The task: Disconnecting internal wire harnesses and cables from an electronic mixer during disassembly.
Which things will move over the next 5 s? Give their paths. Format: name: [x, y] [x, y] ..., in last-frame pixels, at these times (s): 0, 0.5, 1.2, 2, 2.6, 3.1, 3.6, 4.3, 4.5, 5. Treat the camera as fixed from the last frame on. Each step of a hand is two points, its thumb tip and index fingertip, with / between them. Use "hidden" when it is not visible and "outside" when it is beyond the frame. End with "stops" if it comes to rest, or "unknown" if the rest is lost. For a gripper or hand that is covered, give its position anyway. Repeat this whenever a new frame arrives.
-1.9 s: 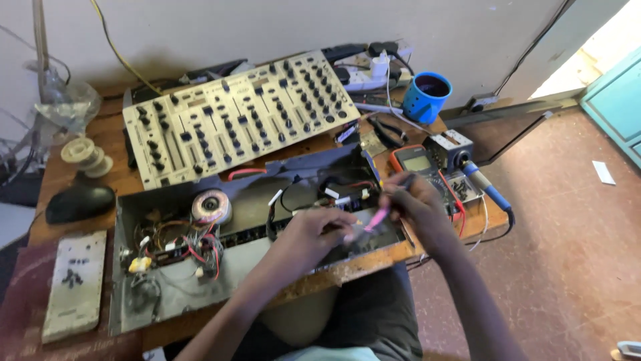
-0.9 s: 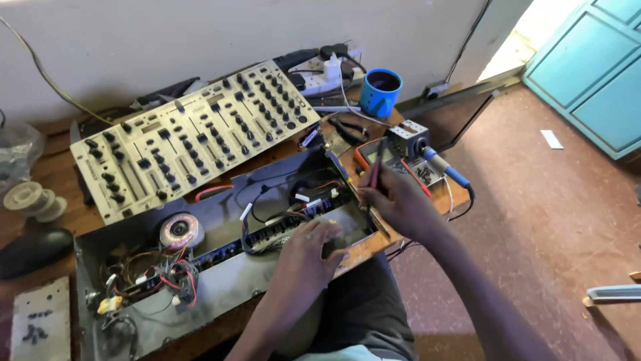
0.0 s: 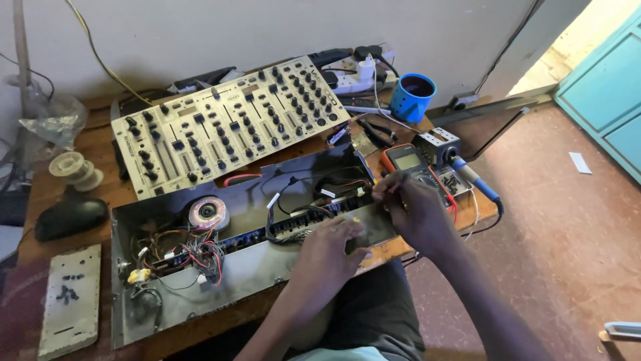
black metal mixer chassis with wiring: [250, 243] [258, 230] [258, 230] [263, 229] stops
small pink-handled brush: [372, 151] [351, 132] [258, 159] [268, 189] [256, 199] [289, 190] [274, 186] [248, 191] [262, 198] [263, 213]
left hand: [367, 252]/[364, 228] [282, 216]/[285, 199] [225, 191]/[228, 180] [223, 226]/[197, 204] [216, 226]/[191, 204] [215, 227]/[191, 204] [212, 224]/[190, 204] [214, 225]/[197, 213] [205, 225]/[193, 206] [185, 225]/[189, 206]
right hand: [396, 201]/[380, 197] [324, 142]/[322, 140] [280, 143]/[280, 133] [283, 193]/[272, 194] [275, 205]/[264, 203] [314, 192]/[303, 191] [291, 186]/[286, 187] [266, 208]/[257, 198] [282, 203]/[271, 201] [274, 211]/[264, 210]

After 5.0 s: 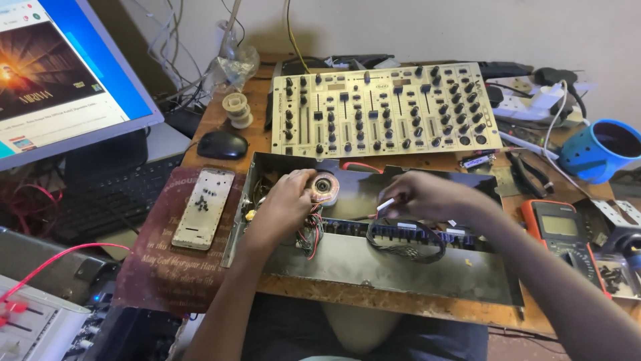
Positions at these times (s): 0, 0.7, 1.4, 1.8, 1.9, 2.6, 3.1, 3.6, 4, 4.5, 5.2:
black metal mixer chassis with wiring: [373, 228] [371, 229] [369, 231] [371, 227] [372, 229] [380, 229] [367, 228] [370, 237] [384, 193] [381, 190] [380, 201]
small pink-handled brush: [379, 213] [354, 177] [313, 181] [305, 176] [324, 171] [508, 183] [510, 212] stops
left hand: [308, 193]/[316, 176] [299, 203]/[302, 174] [245, 196]/[255, 160] [244, 186]/[252, 161] [245, 184]/[246, 163] [273, 192]/[249, 166] [353, 243]/[372, 221] [406, 320]/[401, 321] [386, 267]/[403, 264] [392, 258]/[403, 258] [376, 254]/[383, 240]
right hand: [393, 216]/[381, 211] [379, 190]/[369, 180] [345, 189]/[336, 183] [359, 184]/[346, 179] [379, 179]/[366, 174] [513, 198]/[511, 185] [389, 185]/[391, 179] [384, 174]/[392, 179] [416, 145]/[419, 136] [414, 159]/[411, 147] [373, 212]/[415, 191]

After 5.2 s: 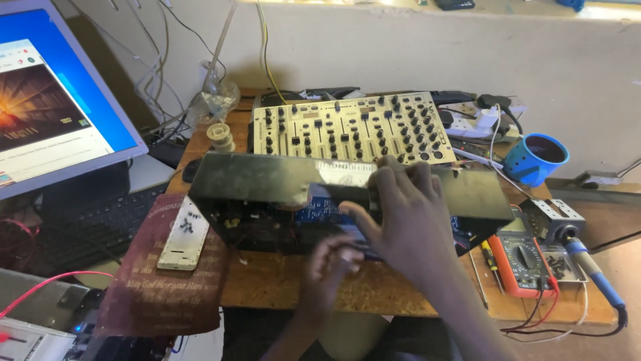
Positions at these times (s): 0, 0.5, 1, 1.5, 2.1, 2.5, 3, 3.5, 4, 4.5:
black metal mixer chassis with wiring: [349, 206] [350, 229] [355, 238] [357, 259] [358, 258] [359, 261] [358, 260] [355, 268] [347, 261] [347, 261]
left hand: [348, 252]/[354, 241] [349, 219]/[348, 223] [352, 245]/[350, 263] [349, 300]/[330, 275] [345, 314]/[338, 286] [346, 312]/[340, 286] [346, 311]/[341, 292] [343, 305]/[335, 289] [342, 315]/[336, 302] [341, 318]/[329, 304]
right hand: [341, 212]/[375, 193] [353, 246]/[363, 187] [365, 250]/[375, 213] [316, 272]/[337, 205] [323, 263]/[337, 208] [329, 238]/[353, 180] [278, 262]/[296, 191] [254, 312]/[255, 250] [392, 243]/[410, 192] [431, 233]/[439, 206]

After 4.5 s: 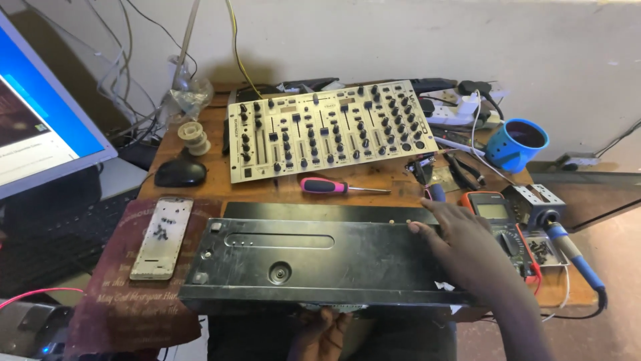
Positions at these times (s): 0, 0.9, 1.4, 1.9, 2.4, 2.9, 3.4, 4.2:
black metal mixer chassis with wiring: [330, 259] [337, 261] [334, 258] [332, 256] [327, 257] [330, 258] [338, 225] [337, 229]
left hand: [327, 316]/[316, 303] [326, 320]/[315, 297] [273, 312]/[286, 311] [263, 247]/[218, 219] [318, 327]/[316, 220] [320, 326]/[341, 231] [315, 281]/[342, 217] [334, 284]/[329, 240]
right hand: [414, 226]/[421, 198] [416, 221]/[419, 236] [429, 222]/[426, 225] [412, 222]/[429, 233] [360, 271]/[379, 215] [350, 326]/[341, 223] [349, 293]/[348, 213] [342, 298]/[349, 253]

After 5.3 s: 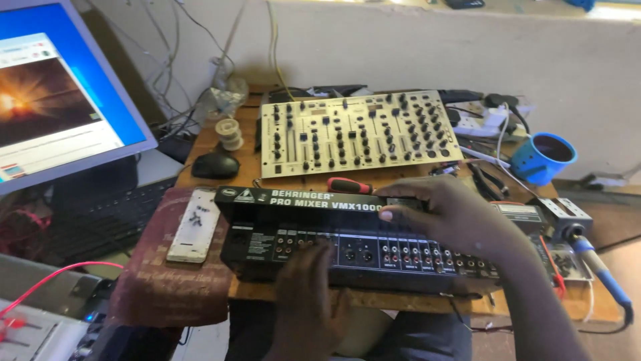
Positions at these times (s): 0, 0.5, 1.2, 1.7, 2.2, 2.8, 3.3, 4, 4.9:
black metal mixer chassis with wiring: [371, 239] [369, 243] [353, 244] [351, 247] [354, 249] [379, 246] [368, 230] [375, 239] [366, 252]
left hand: [346, 289]/[329, 247] [332, 241]/[331, 239] [318, 245]/[317, 234] [323, 245]/[315, 238] [444, 279]/[446, 276] [401, 297]/[414, 275] [352, 281]/[367, 260] [353, 302]/[362, 281] unknown
right hand: [382, 215]/[373, 197] [416, 199]/[415, 208] [433, 194]/[416, 193] [426, 201]/[412, 196] [427, 198]/[418, 200] [362, 230]/[375, 202] [364, 228]/[384, 217] [369, 283]/[377, 273] [347, 312]/[359, 305]

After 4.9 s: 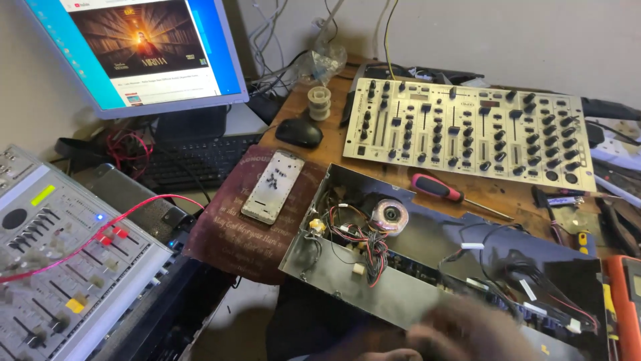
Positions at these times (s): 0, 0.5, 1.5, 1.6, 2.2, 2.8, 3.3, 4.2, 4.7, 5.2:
black metal mixer chassis with wiring: [446, 273] [449, 259] [449, 259] [449, 259] [455, 258] [448, 268] [452, 266] [453, 266] [453, 281] [444, 282]
right hand: [409, 331]/[423, 327] [323, 228]/[321, 214] [360, 223]/[350, 216] [365, 239]/[351, 224] [401, 265]/[396, 267] [413, 261]/[427, 270] [408, 261]/[423, 269] [437, 278]/[427, 259] [470, 292]/[459, 270] [496, 245]/[516, 228]

